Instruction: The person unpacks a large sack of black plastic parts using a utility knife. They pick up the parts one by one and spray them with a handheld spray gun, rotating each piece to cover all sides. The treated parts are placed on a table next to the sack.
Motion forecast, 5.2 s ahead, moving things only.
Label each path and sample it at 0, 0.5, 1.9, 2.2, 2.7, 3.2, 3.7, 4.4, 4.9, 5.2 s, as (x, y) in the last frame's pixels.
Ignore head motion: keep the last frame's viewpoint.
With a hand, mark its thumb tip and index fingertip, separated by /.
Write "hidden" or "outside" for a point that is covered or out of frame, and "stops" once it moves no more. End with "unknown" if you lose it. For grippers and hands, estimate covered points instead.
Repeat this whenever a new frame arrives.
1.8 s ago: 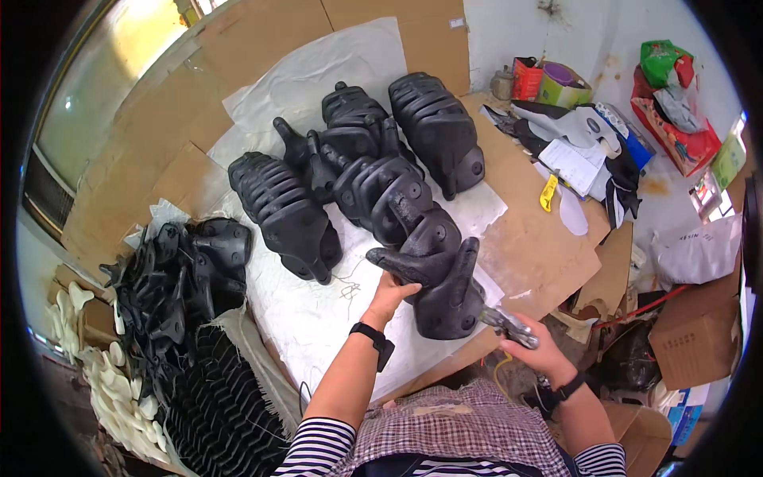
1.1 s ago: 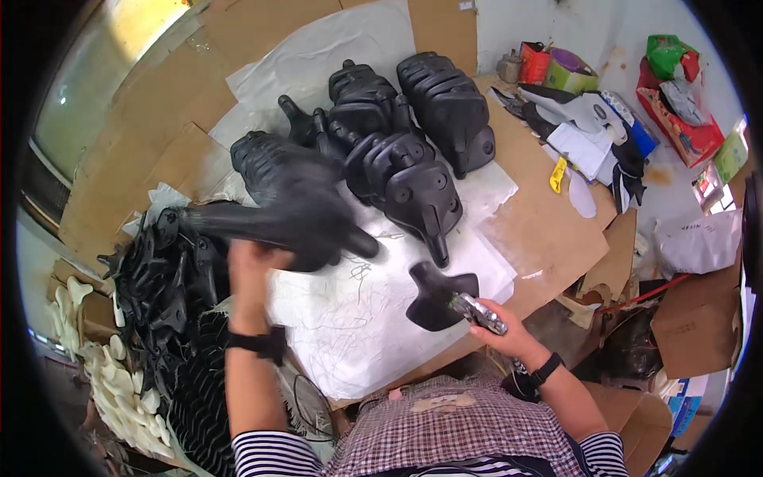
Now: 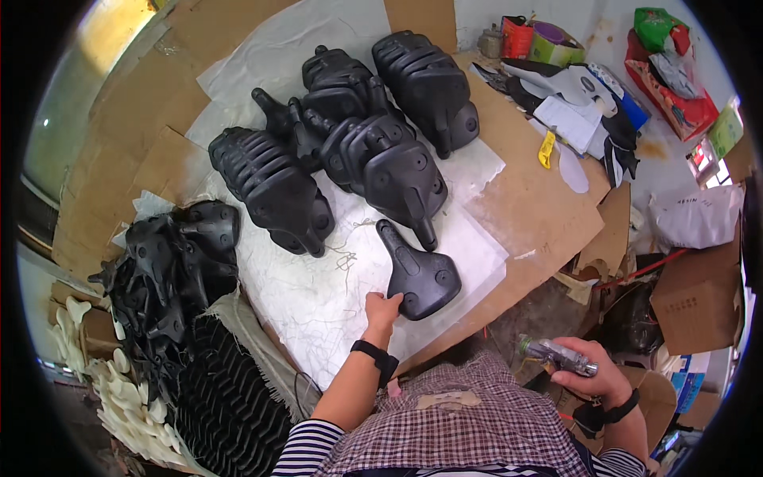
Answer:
metal spray gun: (558, 357) (574, 316) (586, 276) (571, 276) (584, 269) (593, 230) (561, 260) (455, 271) (467, 326) (541, 298)
black plastic saddle shell: (420, 275) (362, 267) (438, 174) (436, 181) (388, 160) (349, 204) (414, 203) (58, 271) hidden hidden
black plastic saddle shell: (407, 188) (407, 188) (402, 172) (394, 180) (349, 185) (355, 199) (401, 191) (61, 287) hidden hidden
left hand: (401, 294)/(389, 296) (339, 291)/(335, 279) (416, 203)/(400, 187) (410, 222)/(393, 207) (353, 206)/(350, 187) (312, 266)/(299, 229) (398, 223)/(399, 206) (108, 307)/(102, 298) (253, 228)/(243, 221) (280, 213)/(273, 206)
right hand: (557, 377)/(552, 344) (564, 343)/(567, 302) (580, 298)/(579, 262) (568, 294)/(563, 268) (582, 289)/(576, 259) (594, 261)/(584, 218) (560, 278)/(553, 250) (457, 298)/(445, 259) (449, 365)/(462, 303) (532, 323)/(540, 279)

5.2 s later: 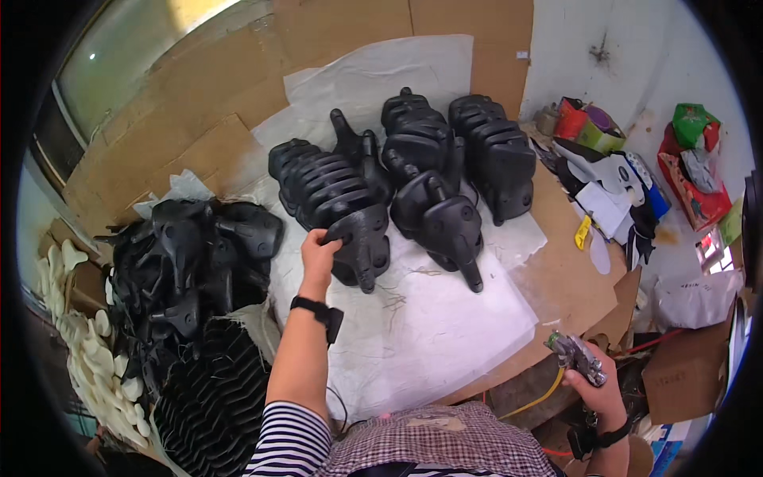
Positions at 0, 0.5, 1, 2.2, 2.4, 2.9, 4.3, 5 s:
metal spray gun: (577, 358) (590, 342) (613, 300) (429, 337) (410, 343) (400, 344) hidden (389, 344)
black plastic saddle shell: (360, 242) (450, 228) (407, 264) hidden hidden hidden hidden hidden
left hand: (339, 244)/(333, 235) (416, 232)/(412, 223) (371, 272)/(367, 254) (318, 377)/(320, 387) (377, 406)/(395, 421) (379, 397)/(390, 403) outside outside/(408, 476)
right hand: (570, 376)/(576, 344) (586, 359)/(585, 334) (608, 323)/(605, 291) (438, 352)/(417, 334) (421, 355)/(399, 341) (412, 351)/(388, 342) (404, 341)/(399, 332) (394, 355)/(402, 349)

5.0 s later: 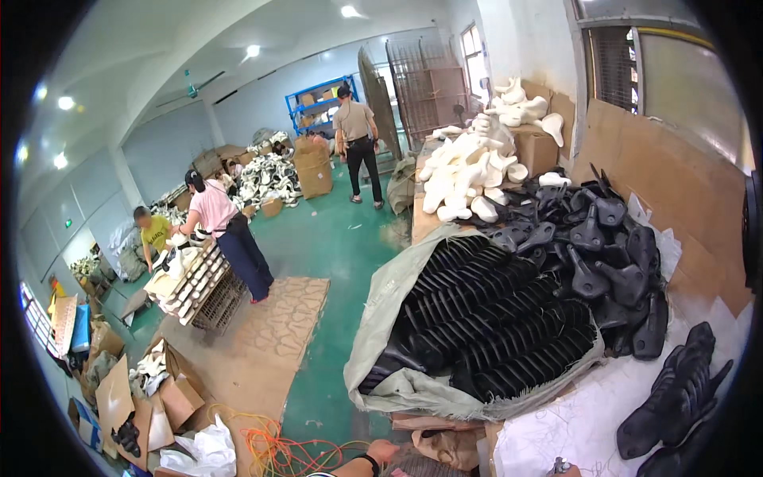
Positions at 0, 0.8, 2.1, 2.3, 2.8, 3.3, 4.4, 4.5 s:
metal spray gun: (560, 469) hidden hidden outside hidden hidden outside outside
black plastic saddle shell: (641, 432) (641, 432) (641, 432) (641, 432) (641, 432) (641, 432) (674, 387) (669, 396)
black plastic saddle shell: hidden hidden hidden hidden (679, 410) (679, 410) (664, 417) (656, 427)
left hand: (399, 447)/(395, 453) (424, 449)/(417, 450) (397, 450)/(399, 448) (432, 427)/(433, 429) (563, 370)/(560, 373) (626, 418)/(635, 411) (657, 372)/(667, 364) (654, 380)/(664, 373)
right hand: (549, 473)/outside (549, 474)/(552, 475) (550, 476)/(558, 464) outside/(555, 474) unknown

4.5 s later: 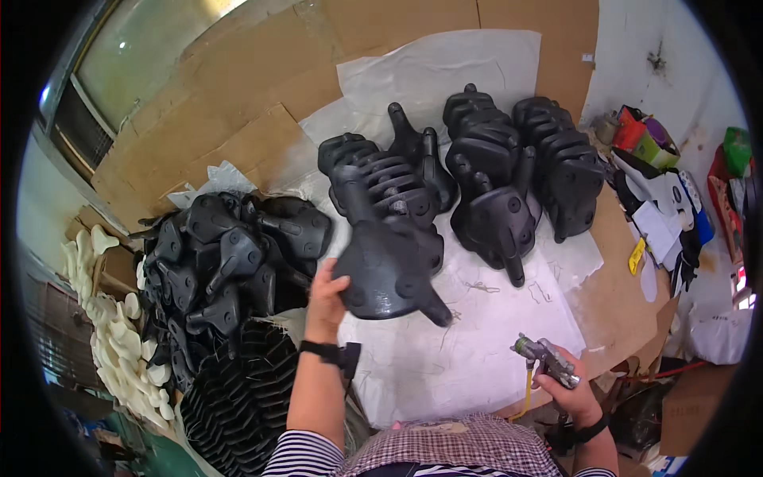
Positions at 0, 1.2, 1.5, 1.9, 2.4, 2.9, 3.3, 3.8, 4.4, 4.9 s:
metal spray gun: (546, 360) (572, 370) (540, 366) (551, 352) (533, 356) (525, 353) (534, 343) (566, 331) (563, 320) (557, 308)
black plastic saddle shell: (376, 262) (150, 187) hidden hidden hidden hidden hidden hidden hidden hidden
black plastic saddle shell: (415, 290) (130, 221) hidden hidden hidden hidden hidden hidden hidden hidden
black plastic saddle shell: (408, 215) (408, 215) (403, 228) (372, 237) (332, 178) hidden hidden hidden hidden hidden
black plastic saddle shell: hidden hidden hidden hidden (408, 215) (394, 213) (402, 235) (245, 145) hidden hidden
black plastic saddle shell: hidden hidden hidden hidden hidden hidden (382, 184) (382, 184) (222, 132) hidden
black plastic saddle shell: hidden hidden hidden hidden hidden hidden hidden hidden (395, 215) (331, 131)
left hand: (346, 279)/(344, 254) (299, 226)/(276, 216) (385, 239)/(376, 224) (340, 256)/(338, 237) (334, 221)/(324, 206) (373, 215)/(367, 205) (372, 239)/(368, 226) (239, 198)/(242, 187) (294, 187)/(293, 183) (330, 175)/(326, 167)
right hand: (540, 381)/(542, 348) (559, 397)/(570, 353) (537, 387)/(541, 352) (545, 374)/(549, 337) (526, 376)/(532, 344) (521, 375)/(526, 340) (524, 367)/(532, 329) (550, 359)/(563, 313) (545, 352)/(558, 303) (543, 336)/(556, 293)

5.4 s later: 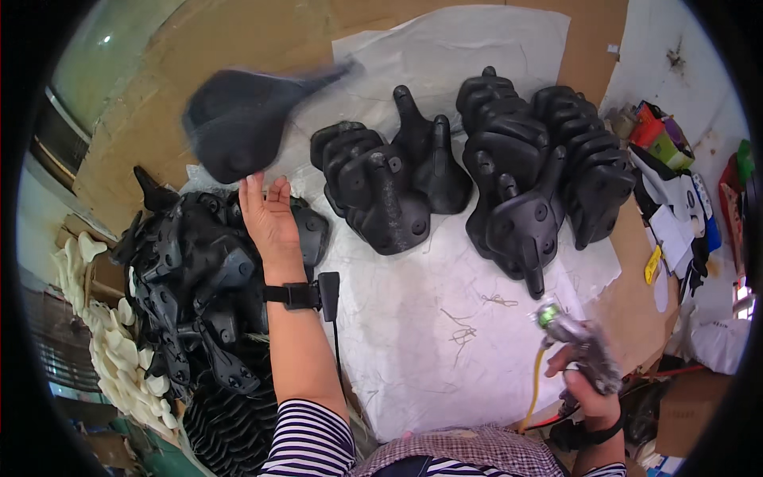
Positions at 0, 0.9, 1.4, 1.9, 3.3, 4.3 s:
metal spray gun: (579, 346) (540, 357) (545, 346) (575, 312) (517, 322) (536, 248)
black plastic saddle shell: hidden (373, 195) (155, 258) hidden hidden hidden
black plastic saddle shell: hidden hidden (371, 210) (322, 223) hidden hidden
black plastic saddle shell: hidden hidden hidden hidden (373, 205) (234, 162)
left hand: (254, 176)/(253, 169) (349, 194)/(343, 189) (346, 219)/(342, 216) (308, 245)/(301, 233) (356, 218)/(350, 214) (242, 194)/(232, 179)
right hand: (566, 376)/(577, 324) (530, 386)/(533, 340) (532, 377)/(539, 328) (553, 338)/(575, 287) (508, 353)/(513, 303) (520, 288)/(535, 237)

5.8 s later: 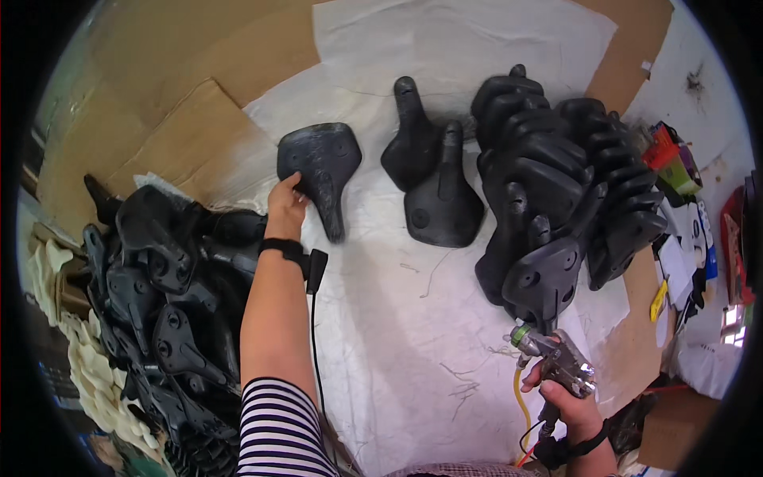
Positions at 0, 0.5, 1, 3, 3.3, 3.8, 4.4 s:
metal spray gun: (554, 357) (544, 367) (559, 362) (650, 464) (657, 426) (650, 432) (659, 429)
black plastic saddle shell: (321, 167) (419, 203) (402, 208) hidden hidden hidden hidden
black plastic saddle shell: (445, 200) (445, 200) (412, 226) hidden hidden hidden hidden
black plastic saddle shell: (542, 280) (542, 280) (542, 280) (545, 281) (543, 297) hidden hidden
black plastic saddle shell: hidden hidden hidden hidden hidden (552, 280) (439, 296)
left hand: (297, 174)/(297, 173) (391, 210)/(392, 194) (376, 218)/(373, 200) (491, 280)/(470, 255) (489, 307)/(485, 290) (529, 289)/(518, 279) (404, 327)/(403, 288)
right hand: (542, 387)/(544, 342) (533, 393)/(537, 353) (545, 388)/(556, 345) outside/(652, 452) (646, 446)/(658, 416) (640, 454)/(650, 420) (643, 454)/(660, 415)

